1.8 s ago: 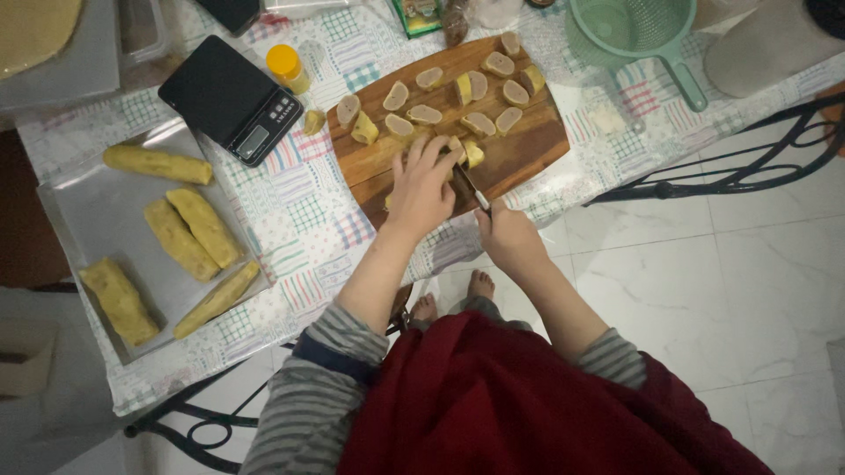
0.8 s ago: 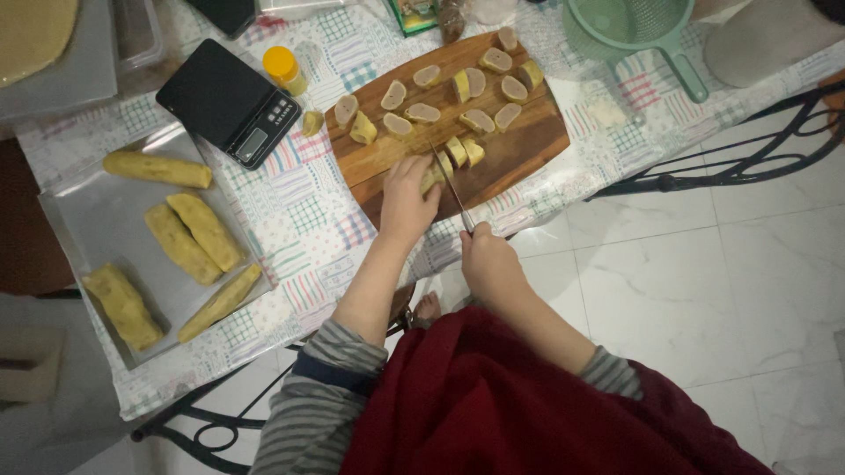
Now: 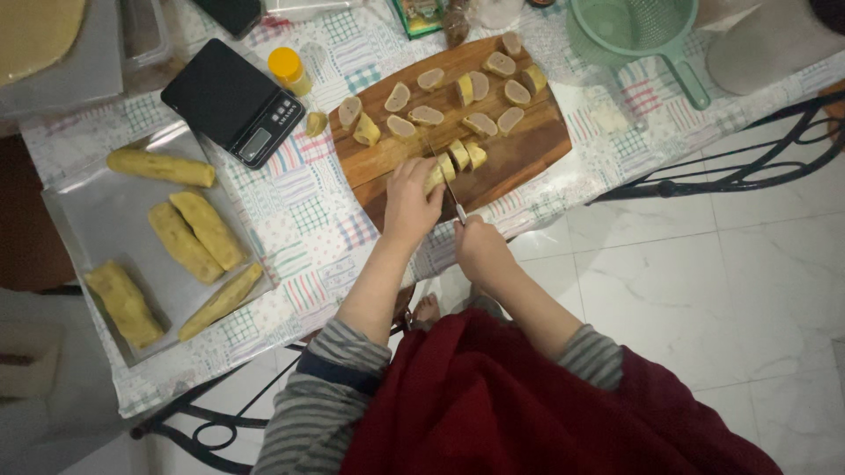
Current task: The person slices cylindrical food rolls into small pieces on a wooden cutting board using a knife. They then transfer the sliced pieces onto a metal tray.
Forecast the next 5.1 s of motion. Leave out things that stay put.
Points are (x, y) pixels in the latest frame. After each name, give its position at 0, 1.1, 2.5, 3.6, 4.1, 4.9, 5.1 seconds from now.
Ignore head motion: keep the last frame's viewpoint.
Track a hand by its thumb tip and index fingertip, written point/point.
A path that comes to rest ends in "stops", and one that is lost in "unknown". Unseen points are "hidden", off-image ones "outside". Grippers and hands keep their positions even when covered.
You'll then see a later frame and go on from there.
kitchen knife: (454, 201) (463, 188) (453, 216) (448, 206) (455, 205) (451, 214) (445, 222)
yellow filled roll with cut end: (430, 177) (426, 180) (424, 186) (423, 187) (420, 194) (414, 192) (413, 197)
left hand: (440, 188)/(433, 160) (434, 177)/(449, 154) (431, 196)/(425, 168) (435, 195)/(425, 170) (431, 199)/(430, 163) (418, 196)/(413, 173) (424, 203)/(412, 179)
right hand: (457, 222)/(469, 233) (469, 210)/(486, 214) (459, 249)/(473, 259) (452, 234)/(465, 246) (462, 230)/(477, 240) (461, 249)/(475, 259) (455, 256)/(470, 265)

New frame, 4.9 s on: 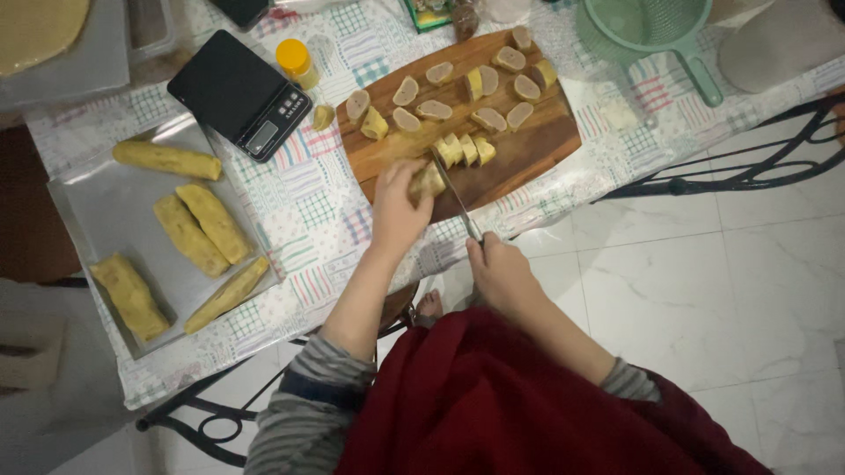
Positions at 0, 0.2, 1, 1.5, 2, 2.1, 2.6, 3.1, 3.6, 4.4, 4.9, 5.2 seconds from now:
kitchen knife: (459, 205) (454, 213) (449, 218) (448, 212) (452, 194) (452, 192) (455, 193) (450, 217) (446, 219) (444, 215) (449, 210) (447, 199)
left hand: (427, 187)/(423, 163) (433, 194)/(422, 169) (430, 194)/(422, 172) (429, 192)/(420, 172) (427, 190)/(429, 160) (419, 188)/(431, 157) (408, 184)/(419, 135) (428, 195)/(415, 174) (427, 196)/(416, 174) (427, 197)/(418, 178) (426, 197)/(416, 177) (409, 193)/(418, 163)
right hand: (469, 240)/(483, 251) (463, 247)/(477, 256) (451, 242)/(464, 252) (453, 238)/(465, 250) (458, 219)/(473, 225) (458, 215)/(475, 221) (460, 217)/(479, 222) (459, 249)/(475, 256) (453, 251)/(467, 262) (449, 240)/(461, 249) (455, 239)/(470, 248) (453, 219)/(470, 227)

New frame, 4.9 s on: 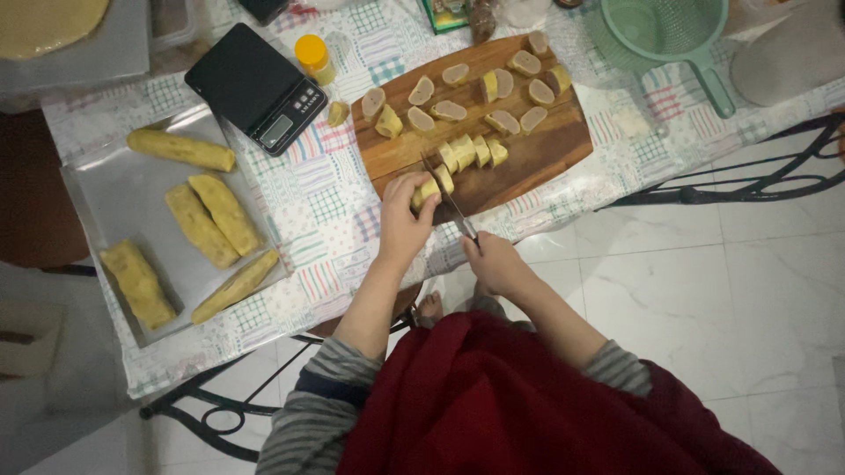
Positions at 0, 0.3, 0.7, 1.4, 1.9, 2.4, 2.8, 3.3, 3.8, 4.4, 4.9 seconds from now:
kitchen knife: (457, 211) (456, 199) (459, 198) (460, 197) (456, 208) (451, 210) (447, 209) (448, 209) (445, 195) (445, 207) (442, 190)
left hand: (436, 196)/(426, 177) (420, 192)/(430, 162) (416, 184)/(441, 163) (419, 197)/(400, 170) (429, 198)/(414, 171) (428, 196)/(414, 174) (426, 197)/(414, 173) (429, 198)/(417, 175) (424, 195)/(410, 173) (424, 194)/(410, 171) (421, 199)/(401, 162)
right hand: (462, 239)/(476, 249) (461, 220)/(477, 228) (466, 218)/(484, 225) (470, 221)/(492, 228) (466, 234)/(485, 241) (459, 236)/(477, 246) (452, 230)/(467, 242) (455, 244)/(459, 231) (457, 220)/(476, 231) (451, 229)/(467, 240) (452, 212)/(472, 224)

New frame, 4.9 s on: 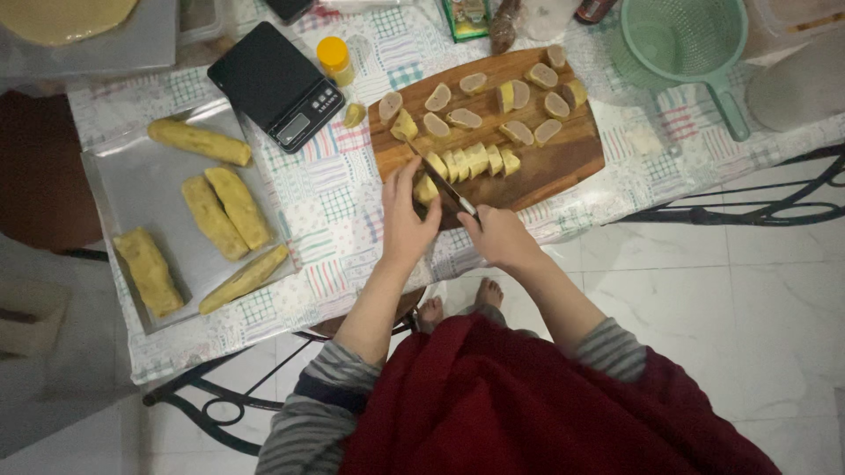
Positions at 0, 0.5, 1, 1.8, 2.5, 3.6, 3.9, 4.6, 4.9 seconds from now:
kitchen knife: (453, 194) (456, 197) (460, 199) (450, 221) (448, 213) (446, 203) (444, 197) (437, 190) (433, 182)
yellow filled roll with cut end: (424, 190) (428, 195) (428, 195) (422, 191) (423, 190) (420, 188) (413, 176) (403, 167) (399, 163)
left hand: (433, 200)/(416, 164) (420, 187)/(439, 170) (406, 187)/(427, 152) (424, 197)/(414, 184) (427, 196)/(418, 186) (430, 194)/(412, 175) (426, 182)/(410, 168) (412, 170)/(398, 161) (408, 165)/(397, 159)
right hand: (462, 216)/(481, 229) (460, 213)/(481, 218) (462, 217)/(482, 226) (458, 244)/(473, 254) (453, 235)/(466, 249) (454, 229)/(471, 241) (456, 224)/(477, 234) (448, 214)/(469, 224) (444, 208)/(466, 220)

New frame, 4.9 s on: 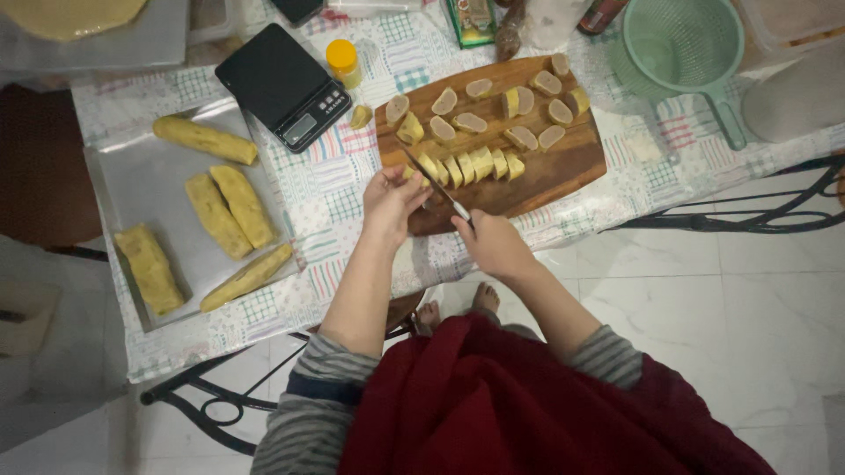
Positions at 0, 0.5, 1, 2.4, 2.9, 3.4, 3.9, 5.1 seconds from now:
kitchen knife: (444, 193) (446, 169) (474, 134) (604, 103) (604, 113) hidden hidden hidden
yellow filled roll with cut end: (411, 173) (407, 154) (421, 143) hidden (429, 151) hidden hidden hidden
tapered yellow roll: (206, 139) (206, 139) (206, 139) (206, 139) (206, 139) (229, 132) (227, 135) (171, 134)
long yellow roll: (216, 215) (216, 215) (216, 215) (216, 215) (216, 215) (239, 197) (239, 207) (240, 197)
left hand: (419, 175)/(408, 169) (416, 156)/(403, 150) (430, 158)/(419, 134) (449, 118)/(448, 94) (296, 171)/(233, 169) (288, 184)/(205, 191) (277, 189)/(207, 195) (257, 177)/(211, 192)
right hand: (453, 219)/(473, 231) (460, 194)/(478, 203) (494, 155)/(509, 175) (608, 138)/(619, 141) (598, 122)/(623, 117) (242, 147)/(228, 123) (240, 153)/(225, 121) (193, 141)/(163, 120)

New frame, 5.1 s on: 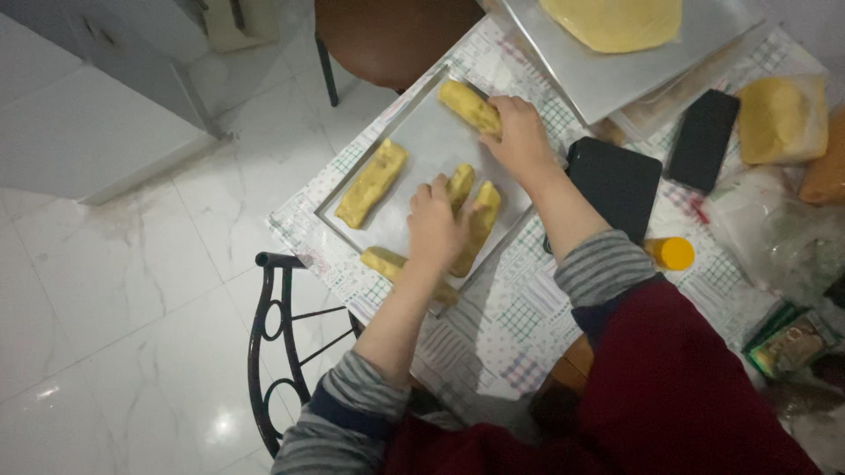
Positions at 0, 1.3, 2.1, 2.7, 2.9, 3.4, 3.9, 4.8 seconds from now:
long yellow roll: (449, 201) (318, 188) (304, 198) (392, 186) (402, 182) (395, 177) (424, 187) (426, 160)
long yellow roll: (477, 228) (459, 137) stops
short thick yellow roll: (371, 183) (371, 183) (386, 161) (441, 167) (441, 167) (441, 167) (441, 167) hidden
thin yellow roll: (403, 273) (403, 273) (403, 273) (407, 284) (412, 272) (511, 211) (509, 181) (507, 196)
left hand: (479, 211)/(443, 176) (303, 187)/(307, 180) (289, 198)/(292, 193) (389, 174)/(378, 175) (397, 170)/(389, 174) (394, 170)/(385, 168) (423, 182)/(415, 171) (542, 134)/(507, 101)
right hand: (483, 137)/(490, 105) (458, 160)/(477, 122) (397, 182)/(399, 147) (417, 299)/(409, 259) (422, 284)/(415, 257) (523, 213)/(516, 214) (507, 185)/(509, 188) (569, 111)/(587, 99)

